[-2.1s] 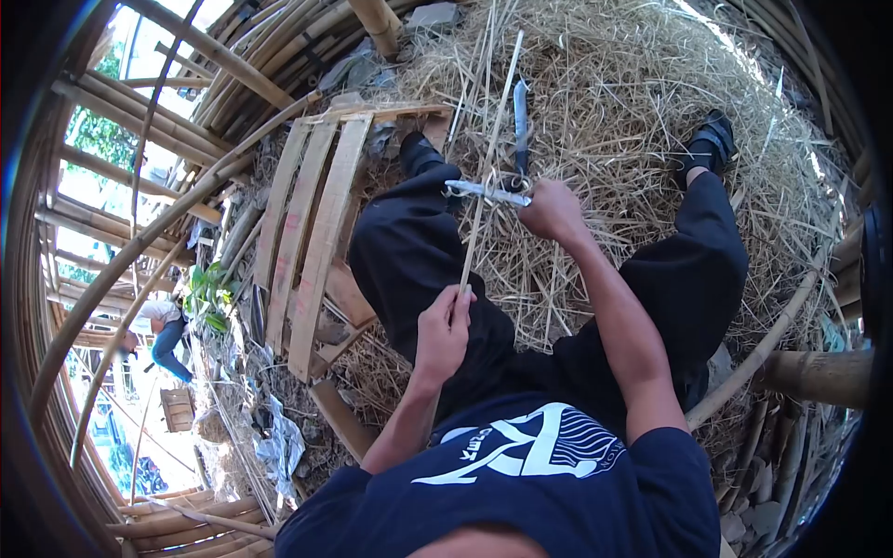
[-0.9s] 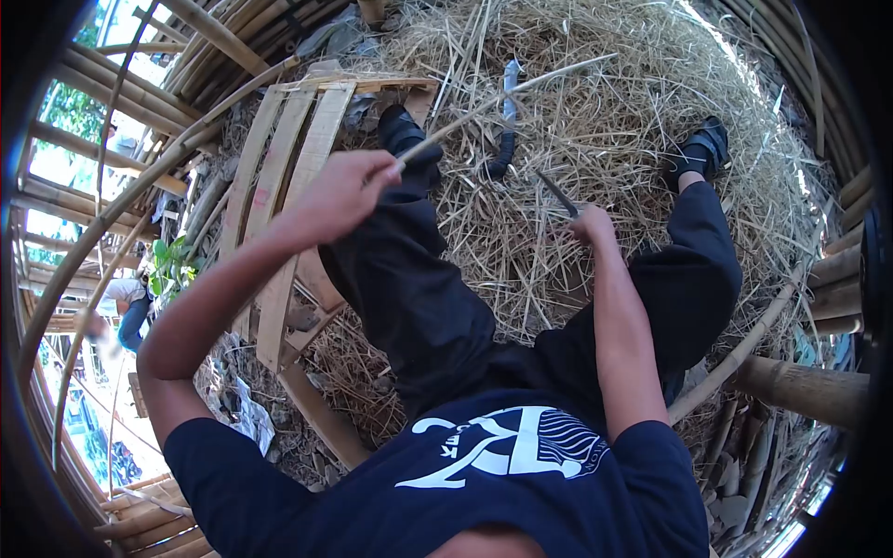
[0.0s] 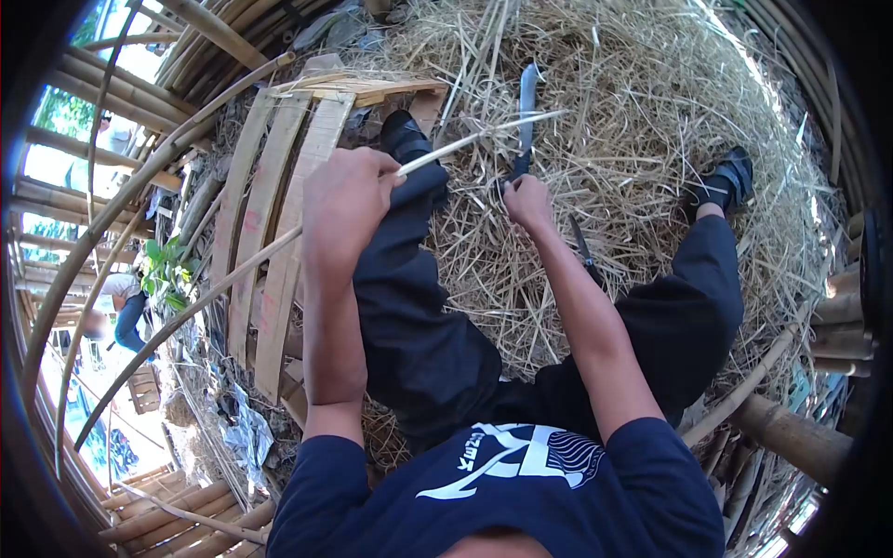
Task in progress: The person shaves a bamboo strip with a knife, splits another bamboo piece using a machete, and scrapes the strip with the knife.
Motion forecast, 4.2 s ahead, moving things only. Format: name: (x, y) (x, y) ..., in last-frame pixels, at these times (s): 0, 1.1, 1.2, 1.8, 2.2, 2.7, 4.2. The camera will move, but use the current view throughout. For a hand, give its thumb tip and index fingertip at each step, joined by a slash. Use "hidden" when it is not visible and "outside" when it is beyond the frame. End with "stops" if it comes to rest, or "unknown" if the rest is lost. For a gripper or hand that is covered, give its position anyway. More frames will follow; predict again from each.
long thin bamboo strip: (287, 237) (333, 172) (341, 186) (179, 71) outside (193, 41) (274, 110)
black-handled machete: (526, 128) (552, 203) (561, 213) (505, 252) (518, 223) (515, 228) (520, 214)
left hand: (396, 177)/(393, 169) (319, 191)/(315, 180) (323, 199)/(321, 191) (437, 126)/(442, 122) (466, 113)/(464, 106) unknown
right hand: (506, 184)/(514, 190) (539, 223)/(547, 219) (544, 249)/(558, 239) (499, 287)/(524, 258) (510, 276)/(534, 244) (506, 274)/(529, 241) (527, 278)/(540, 264)

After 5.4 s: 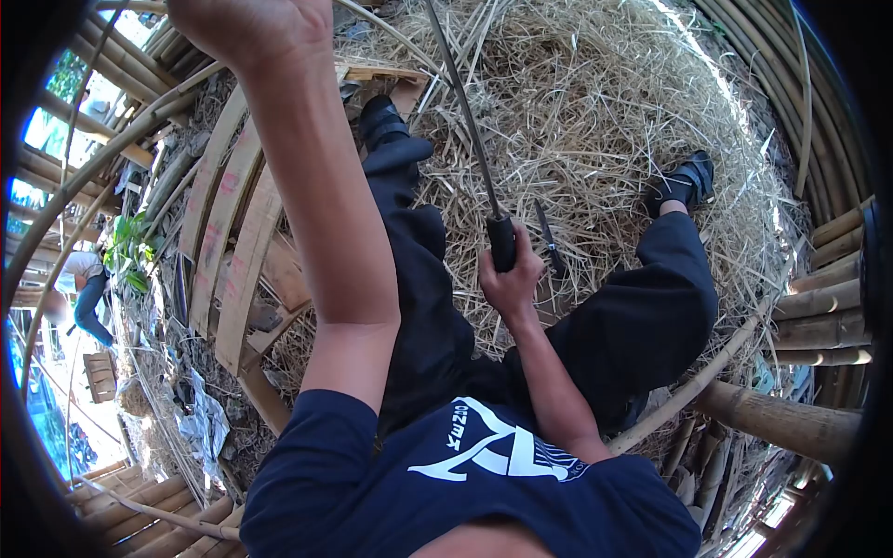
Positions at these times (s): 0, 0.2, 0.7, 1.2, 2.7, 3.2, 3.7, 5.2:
long thin bamboo strip: (356, 10) (342, 7) (352, 3) (388, 17) (324, 16) (329, 19) (343, 12) (337, 23)
black-handled machete: (480, 156) (487, 172) (488, 182) (487, 162) (481, 170) (487, 164) (474, 168) (467, 187)
right hand: (488, 249)/(503, 222) (493, 249)/(507, 229) (492, 252)/(507, 233) (494, 246)/(507, 227) (485, 257)/(499, 239) (482, 258)/(495, 239) (477, 261)/(490, 239) (470, 263)/(482, 248)

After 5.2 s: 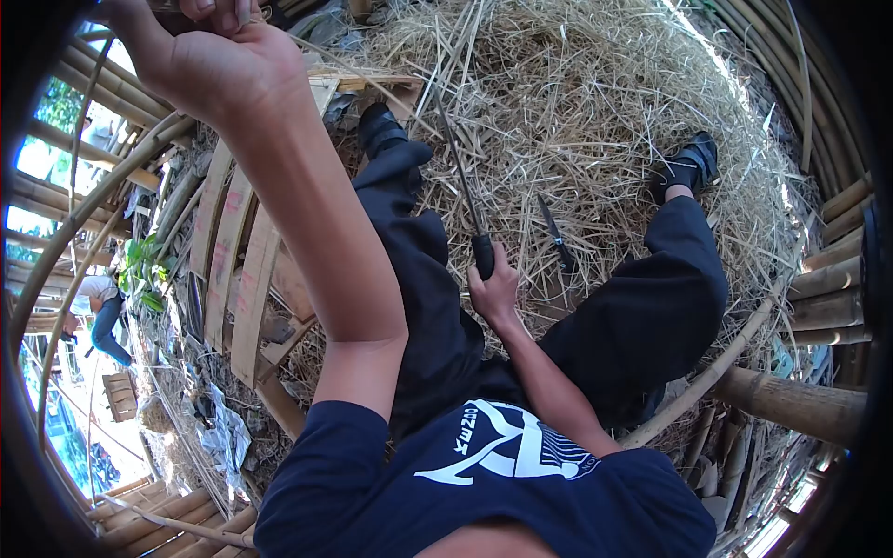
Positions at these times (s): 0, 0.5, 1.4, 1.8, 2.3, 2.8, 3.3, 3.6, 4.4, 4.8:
long thin bamboo strip: (304, 45) (303, 42) (294, 38) (303, 39) (271, 52) (292, 53) (290, 50) (291, 48) (310, 40) (318, 36)
black-handled machete: (466, 188) (471, 188) (494, 192) (506, 221) (489, 175) (471, 174) (482, 180) (464, 171) stops
left hand: (95, 38)/(170, 16) (91, 51)/(163, 28) (87, 47)/(169, 26) (85, 59)/(165, 30) unknown
right hand: (474, 263)/(486, 247) (475, 263)/(488, 245) (488, 251)/(497, 250) (498, 263)/(508, 261) (484, 242)/(487, 252) (472, 238)/(483, 245) (480, 238)/(488, 247) (470, 240)/(481, 243) stops

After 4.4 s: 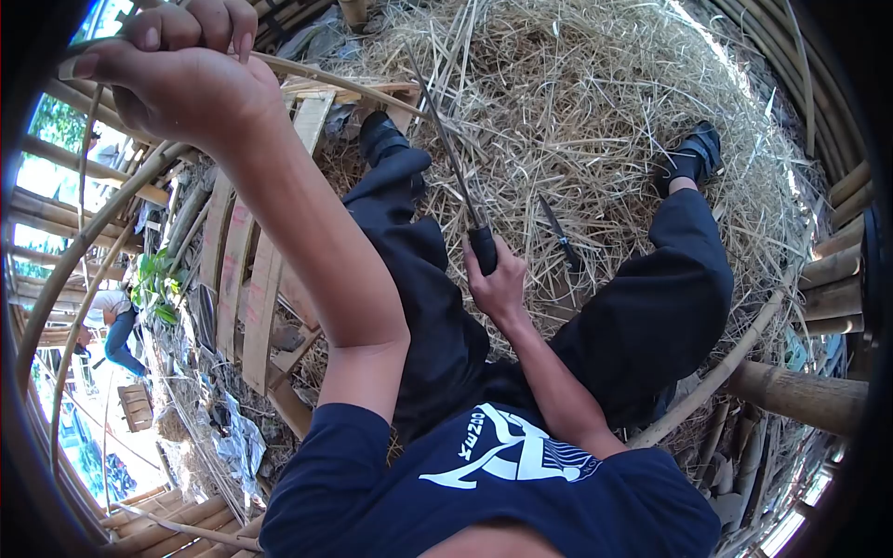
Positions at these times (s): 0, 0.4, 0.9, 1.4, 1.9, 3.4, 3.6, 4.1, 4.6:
long thin bamboo strip: (285, 66) (290, 61) (284, 67) (273, 76) (270, 77) (281, 7) outside hidden (430, 71)
black-handled machete: (458, 174) (463, 177) (446, 168) (461, 191) (460, 194) (488, 191) (495, 186) (511, 181) (563, 151)
left hand: (69, 93)/(168, 58) (67, 97)/(170, 65) (73, 83)/(174, 61) (76, 91)/(159, 63) (77, 94)/(156, 63) (340, 8)/(335, 5) (435, 25)/(445, 22) unknown
right hand: (468, 245)/(481, 250) (471, 244)/(482, 250) (464, 251)/(478, 251) (468, 250)/(479, 252) (464, 256)/(479, 245) (484, 245)/(492, 260) (487, 243)/(495, 259) (496, 234)/(502, 252) (515, 224)/(518, 234)

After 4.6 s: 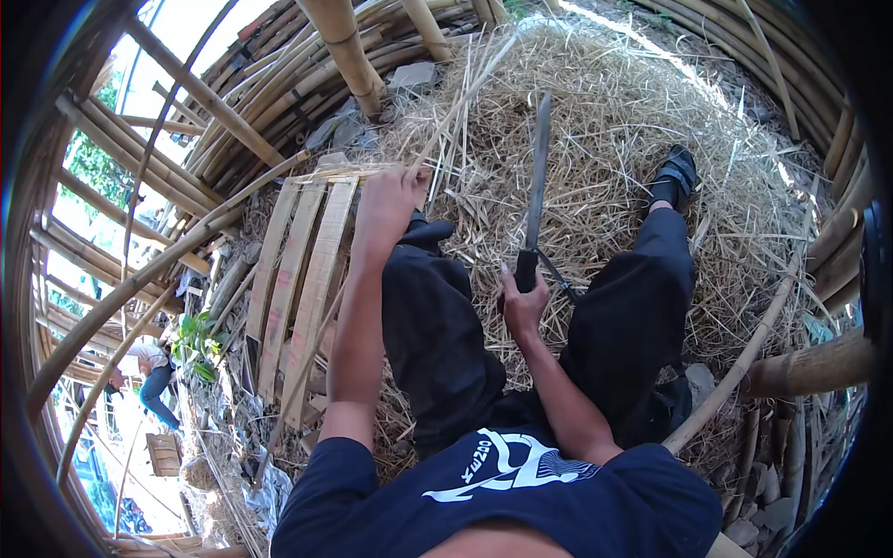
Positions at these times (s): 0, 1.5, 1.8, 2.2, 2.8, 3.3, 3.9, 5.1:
long thin bamboo strip: (421, 156) (246, 144) (241, 146) (245, 134) (248, 126) (250, 139) (256, 138) (260, 127)
black-handled machete: (536, 202) (443, 252) (443, 251) (447, 248) (459, 250) (461, 252) (452, 248) (467, 263)
left hand: (410, 170)/(407, 176) (402, 206)/(395, 198) (398, 206)/(392, 197) (407, 202)/(401, 191) stops
right hand: (505, 268)/(511, 277) (456, 300)/(469, 287) (455, 299)/(467, 292) (457, 294)/(472, 290) (468, 295)/(484, 297) (467, 292)/(482, 297) (464, 296)/(479, 298) (469, 300)/(482, 301)

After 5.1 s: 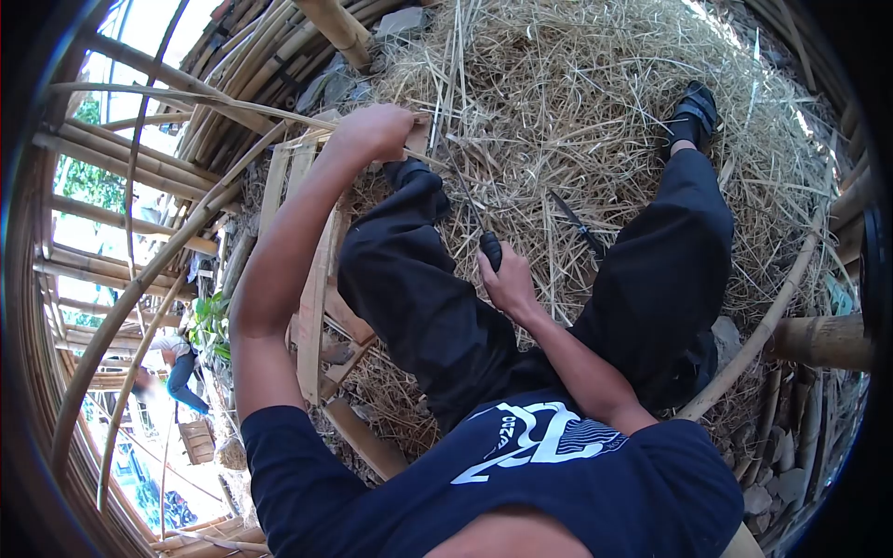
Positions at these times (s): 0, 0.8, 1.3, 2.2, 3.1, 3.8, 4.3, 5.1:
long thin bamboo strip: (226, 102) (228, 120) (233, 116) (227, 128) (280, 210) (361, 247) (411, 234) (441, 239)
black-handled machete: (474, 213) (476, 217) (476, 211) (500, 209) (475, 22) (414, 191) stops
left hand: (397, 156)/(392, 148) (399, 154)/(390, 149) (402, 153)/(396, 148) (396, 156)/(387, 149) (265, 244)/(257, 231) (353, 281)/(346, 272) (380, 285)/(377, 276) (338, 328)/(326, 314)
right hand: (480, 253)/(494, 253) (479, 254)/(493, 255) (482, 254)/(495, 256) (501, 253)/(514, 257) (528, 77)/(553, 83) (479, 147)/(470, 102) (584, 73)/(579, 51) (667, 86)/(668, 78)

